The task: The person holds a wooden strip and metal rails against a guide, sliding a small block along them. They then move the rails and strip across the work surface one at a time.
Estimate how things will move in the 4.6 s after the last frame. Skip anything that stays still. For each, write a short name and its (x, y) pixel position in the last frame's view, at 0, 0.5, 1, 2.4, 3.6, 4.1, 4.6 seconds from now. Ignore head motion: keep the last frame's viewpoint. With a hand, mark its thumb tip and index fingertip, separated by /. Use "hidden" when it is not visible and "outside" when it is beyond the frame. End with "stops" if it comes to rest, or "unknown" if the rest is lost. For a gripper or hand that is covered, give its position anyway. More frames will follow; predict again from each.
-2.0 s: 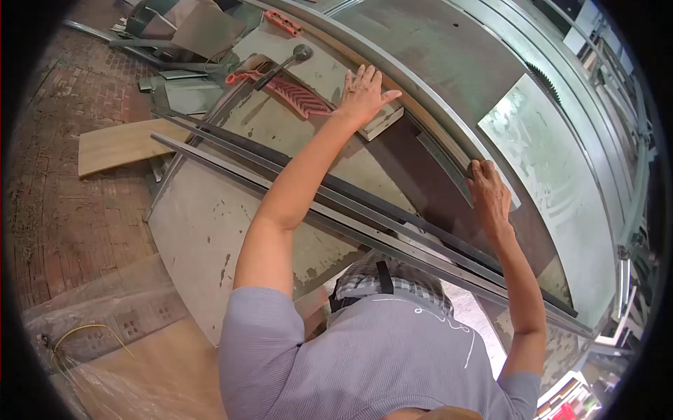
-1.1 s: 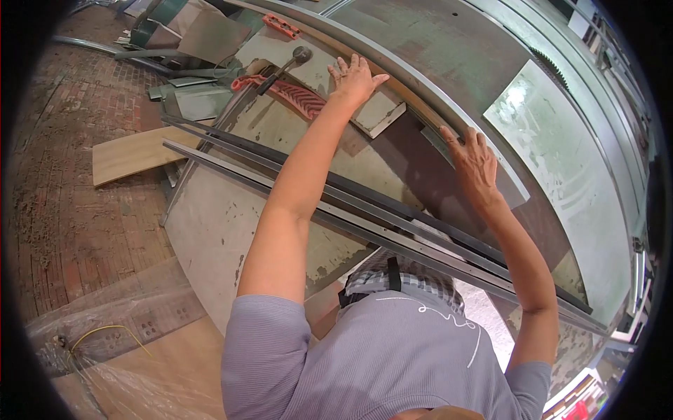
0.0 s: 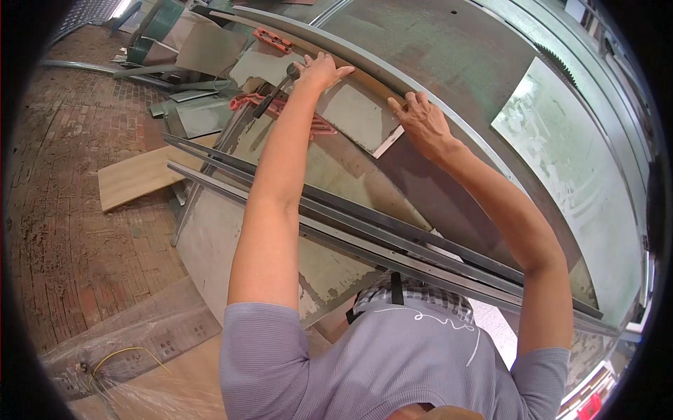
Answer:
long brown wooden strip: (349, 69) (345, 68) (351, 68) (317, 50) (309, 50) stops
left hand: (354, 70)/(325, 55) (350, 68)/(323, 52) (377, 80)/(344, 65) (341, 58)/(315, 55) (341, 60)/(318, 51) (336, 58)/(315, 48) (327, 53)/(306, 44)
right hand: (409, 119)/(395, 98) (407, 118)/(390, 95) (404, 118)/(390, 96) (355, 82)/(352, 72) (369, 79)/(360, 65) (359, 81)/(358, 73) (347, 75)/(347, 68)

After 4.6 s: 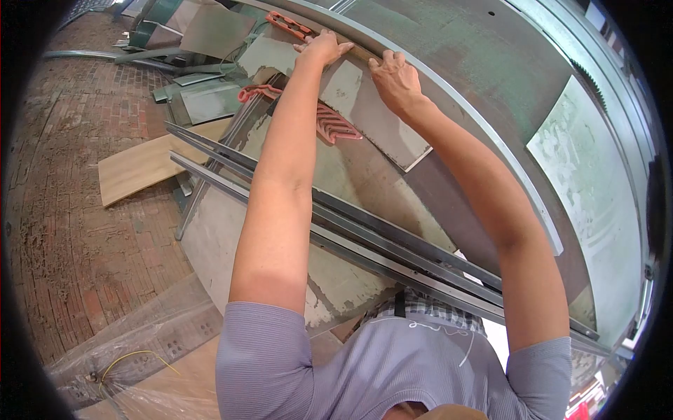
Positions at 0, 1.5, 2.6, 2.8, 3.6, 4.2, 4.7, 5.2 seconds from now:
long brown wooden strip: (332, 37) (311, 25) (288, 45) (286, 67) (382, 202) (383, 264) (449, 273) (482, 299)
left hand: (353, 46)/(328, 33) (337, 41)/(326, 31) (272, 85)/(293, 82) (283, 80)/(317, 81) (371, 208)/(407, 195) (377, 268)/(402, 249) (399, 298)/(413, 287) (417, 305)/(429, 306)
right hand: (380, 76)/(380, 67) (348, 55)/(347, 47) (313, 87)/(312, 73) (341, 129)/(322, 105) (532, 364)/(537, 347) (549, 351)/(554, 339) (558, 322)/(561, 312) (537, 342)/(543, 336)

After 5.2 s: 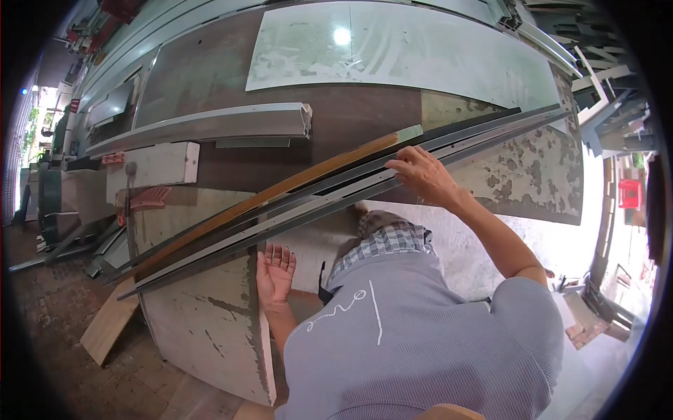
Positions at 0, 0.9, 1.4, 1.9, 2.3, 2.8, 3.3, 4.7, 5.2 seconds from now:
long dark gray metal rail: (352, 198) (352, 198) (352, 198) (352, 198) (411, 162) (443, 187) (518, 224) (504, 276) (498, 219)
left hand: (259, 253)/(271, 247) (349, 315)/(358, 309) (394, 298)/(401, 291) (458, 285)/(462, 278) (474, 300)/(479, 292) (458, 298)/(466, 287) (413, 284)/(406, 266) (479, 307)/(479, 296) (514, 234)/(508, 222)
right hand: (401, 175)/(391, 163) (492, 241)/(487, 232) (545, 202)/(545, 191) (558, 136)/(558, 123) (551, 129)/(549, 117) (568, 148)/(567, 138) (590, 196)/(590, 188) (583, 222)/(579, 213) (586, 233)/(585, 229)

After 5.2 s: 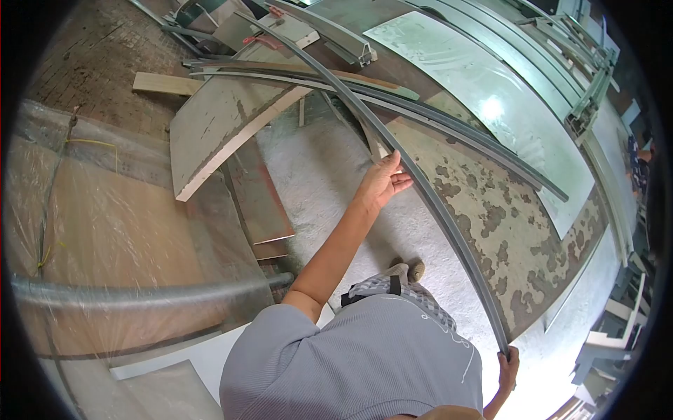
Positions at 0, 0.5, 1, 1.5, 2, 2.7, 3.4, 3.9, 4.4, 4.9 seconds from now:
long dark gray metal rail: (408, 165) (421, 171) (434, 165) (443, 146) (447, 144) (444, 132) (440, 123) (436, 106) (421, 92) (408, 80)
left hand: (397, 151)/(406, 156) (423, 168)/(427, 178) (440, 168)/(441, 178) (453, 149)/(444, 154) (464, 168)/(459, 143) (466, 157)/(457, 138) (454, 136)/(443, 116) (438, 111)/(427, 95) (412, 90)/(403, 75) (395, 78)/(387, 66)
right hand: (502, 356)/(506, 351) (486, 382)/(490, 379) (519, 378)/(522, 374) (549, 354)/(553, 351) (552, 343)/(551, 344) (568, 317)/(567, 317) (574, 285)/(576, 281) (570, 264)/(571, 262) (557, 241)/(561, 236) (544, 219)/(548, 217)

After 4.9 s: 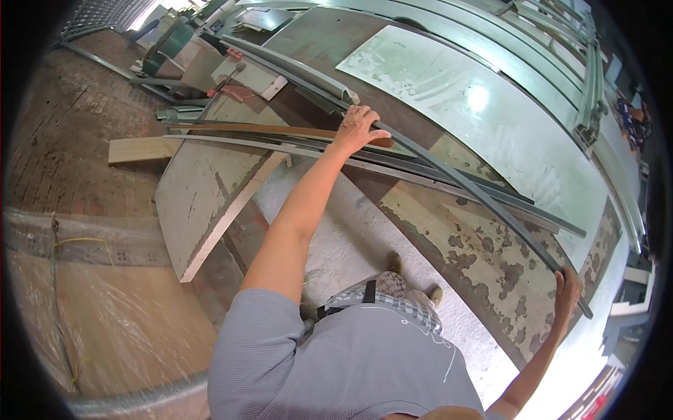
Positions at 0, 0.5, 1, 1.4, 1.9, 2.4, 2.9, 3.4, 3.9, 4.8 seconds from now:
long dark gray metal rail: (405, 141) (390, 133) (387, 130) (380, 132) (377, 132) (370, 129) (352, 123) (370, 128) (376, 139) (374, 129)
left hand: (388, 136)/(376, 121) (378, 132)/(367, 116) (374, 129)/(363, 111) (370, 129)/(358, 111) (366, 128)/(354, 109) (357, 124)/(344, 106) (340, 117)/(330, 100) (397, 163)/(390, 125) (432, 187)/(422, 166) (402, 153)/(388, 137)
right hand: (562, 274)/(567, 269) (548, 274)/(553, 271) (550, 282)/(555, 275) (544, 285)/(549, 280) (541, 283)/(549, 278) (534, 274)/(542, 267) (513, 264)/(521, 257) (508, 263)/(521, 257) (514, 256)/(524, 250) (488, 211)/(497, 205)

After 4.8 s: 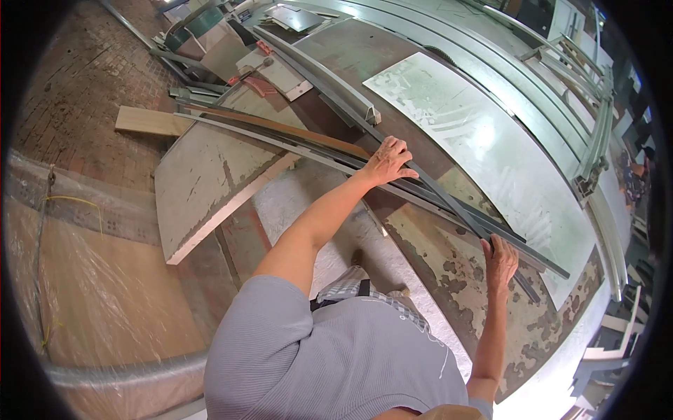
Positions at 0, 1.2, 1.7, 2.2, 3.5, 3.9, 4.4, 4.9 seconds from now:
long dark gray metal rail: (395, 151) (346, 112) (342, 108) (351, 111) (330, 91) (326, 86) (321, 82) (315, 76)
left hand: (416, 177)/(406, 160) (362, 129)/(351, 113) (355, 121)/(344, 108) (357, 122)/(347, 107) (335, 99)/(326, 86) (326, 93)/(319, 79) (318, 85)/(311, 72) (309, 78)/(304, 66)
right hand: (485, 242)/(494, 239) (423, 186)/(432, 182) (423, 188)/(432, 176) (466, 250)/(475, 236) (450, 198)/(453, 185) (432, 184)/(435, 172) (415, 165)/(417, 153) (394, 144)/(394, 130)

